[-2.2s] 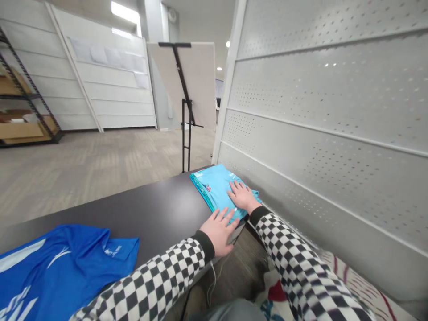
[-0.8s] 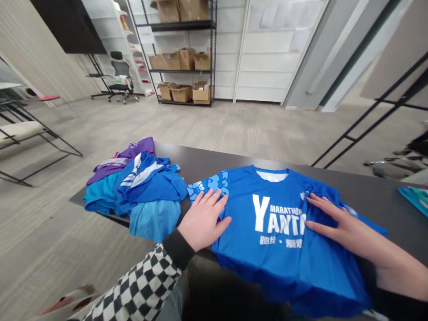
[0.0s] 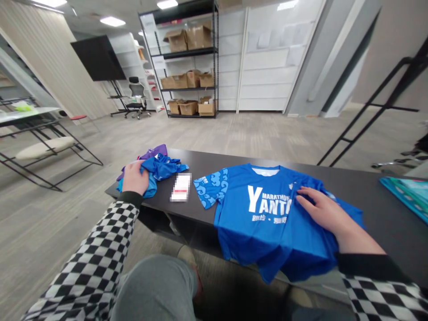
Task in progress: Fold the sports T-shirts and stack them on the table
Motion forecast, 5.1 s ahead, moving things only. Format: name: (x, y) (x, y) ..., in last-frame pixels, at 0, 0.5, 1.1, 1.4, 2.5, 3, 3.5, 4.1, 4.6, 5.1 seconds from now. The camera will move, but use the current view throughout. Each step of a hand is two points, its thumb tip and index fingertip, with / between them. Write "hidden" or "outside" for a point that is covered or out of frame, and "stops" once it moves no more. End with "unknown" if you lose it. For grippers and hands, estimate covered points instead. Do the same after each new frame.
blue Yantai Marathon T-shirt: (271, 214) (271, 214) (271, 214) (261, 213) (239, 260) (247, 252) (281, 237) (325, 247) (348, 221) (275, 215)
left hand: (148, 171)/(148, 164) (203, 180)/(203, 168) (228, 194)/(223, 178) (238, 209)/(235, 191) (282, 316)/outside unknown
right hand: (298, 196)/(296, 192) (302, 194)/(299, 186) (318, 209)/(321, 196) (339, 209)/(345, 213) (259, 293)/(235, 250) (292, 255)/(279, 235) (338, 214)/(339, 215) outside/(417, 231) (427, 180)/outside (284, 176)/(286, 167)

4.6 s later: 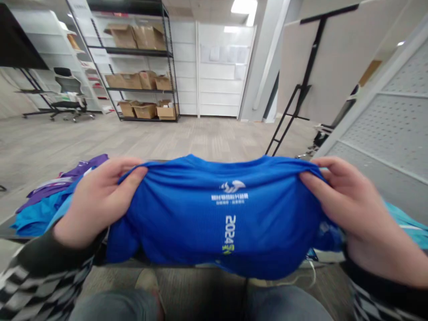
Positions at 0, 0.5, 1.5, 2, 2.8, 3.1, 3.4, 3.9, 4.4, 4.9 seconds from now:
blue Yantai Marathon T-shirt: (226, 221) (221, 215) (219, 206) (219, 206) (220, 206) (222, 206) (222, 205) (221, 205) (222, 205) (205, 210)
left hand: (147, 169)/(148, 166) (212, 178)/(207, 170) (200, 167)/(198, 164) (185, 184)/(175, 173) (223, 253)/(220, 216) (206, 223)/(204, 200) (191, 190)/(191, 179) (192, 179)/(190, 169) (199, 188)/(197, 175) (192, 185)/(195, 176)
right hand: (296, 171)/(299, 167) (231, 175)/(233, 167) (232, 167)/(234, 161) (251, 185)/(256, 177) (280, 176)/(281, 177) (277, 174)/(283, 171) (275, 176)/(279, 175) (276, 171)/(277, 173) (274, 162)/(275, 162) (198, 159)/(200, 160)

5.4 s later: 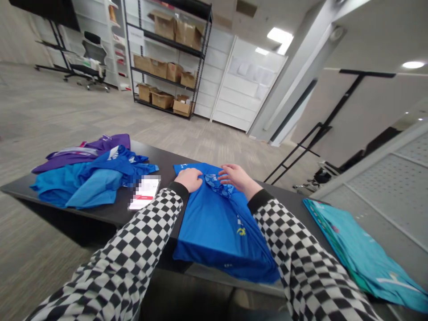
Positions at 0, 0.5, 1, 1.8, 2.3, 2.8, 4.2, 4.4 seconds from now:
blue Yantai Marathon T-shirt: (217, 221) (220, 218) (218, 219) (214, 218) (223, 220) (220, 224) (235, 236) (236, 236)
left hand: (198, 179)/(202, 175) (218, 194)/(230, 186) (219, 193)/(224, 193) (234, 175)/(236, 173) (259, 170)/(260, 165) (251, 177)/(249, 172) (264, 220)/(264, 206) (264, 222)/(264, 207)
right hand: (221, 168)/(220, 170) (279, 264)/(281, 268) (266, 288)/(270, 284) outside/(228, 310) outside/(258, 315) outside/(264, 312) outside outside

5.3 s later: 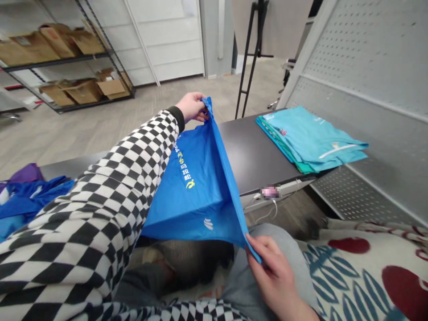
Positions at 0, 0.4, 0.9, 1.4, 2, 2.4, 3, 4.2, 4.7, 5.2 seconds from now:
blue Yantai Marathon T-shirt: (194, 183) (178, 181) (176, 186) (179, 186) (180, 184) (176, 184) (180, 186) (171, 186) stops
left hand: (208, 108)/(207, 102) (176, 113)/(177, 112) (175, 137)/(174, 129) (174, 137)/(178, 129) (159, 151)/(159, 140) (154, 149)/(152, 140) (188, 179)/(189, 183) (167, 159)/(163, 150) (170, 155)/(164, 148) (166, 152)/(165, 145)
right hand: (251, 254)/(245, 237) (235, 263)/(218, 248) (231, 265)/(213, 250) (223, 268)/(206, 254) (191, 141)/(190, 134) (186, 144)/(190, 134) (185, 145)/(186, 135) (185, 153)/(187, 140) (188, 137)/(193, 129) unknown

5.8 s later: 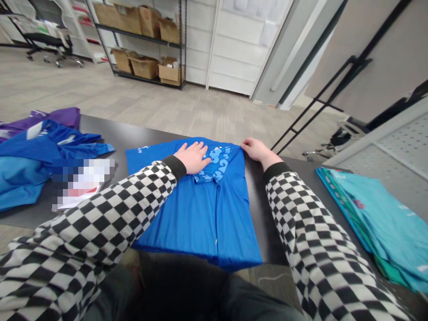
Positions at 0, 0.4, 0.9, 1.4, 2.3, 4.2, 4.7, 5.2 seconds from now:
blue Yantai Marathon T-shirt: (199, 198) (200, 197) (199, 200) (199, 200) (193, 197) hidden (205, 208) (220, 215)
left hand: (211, 159)/(207, 148) (210, 156)/(208, 145) (223, 199)/(220, 163) (219, 181)/(219, 158) (216, 275)/(212, 266) unknown
right hand: (240, 146)/(241, 148) (244, 139)/(244, 139) (220, 161)/(224, 149) (219, 154)/(224, 143) (207, 168)/(211, 153) (209, 169)/(205, 157) (232, 147)/(227, 141) (248, 150)/(240, 147)

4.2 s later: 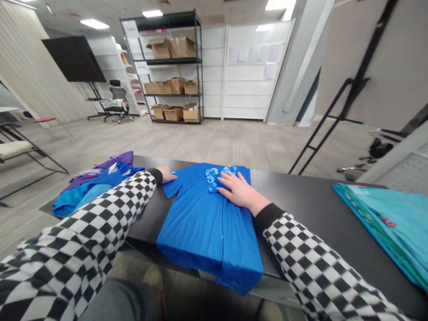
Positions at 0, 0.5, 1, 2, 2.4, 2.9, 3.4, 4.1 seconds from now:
blue Yantai Marathon T-shirt: hidden (215, 220) (229, 228) (221, 218) stops
right hand: (220, 189)/(217, 179) (236, 170)/(233, 165) (253, 171)/(247, 169) (228, 181)/(233, 178) (233, 184)/(234, 179) (244, 180)/(245, 176) (249, 179)/(250, 182) (251, 180)/(252, 183)

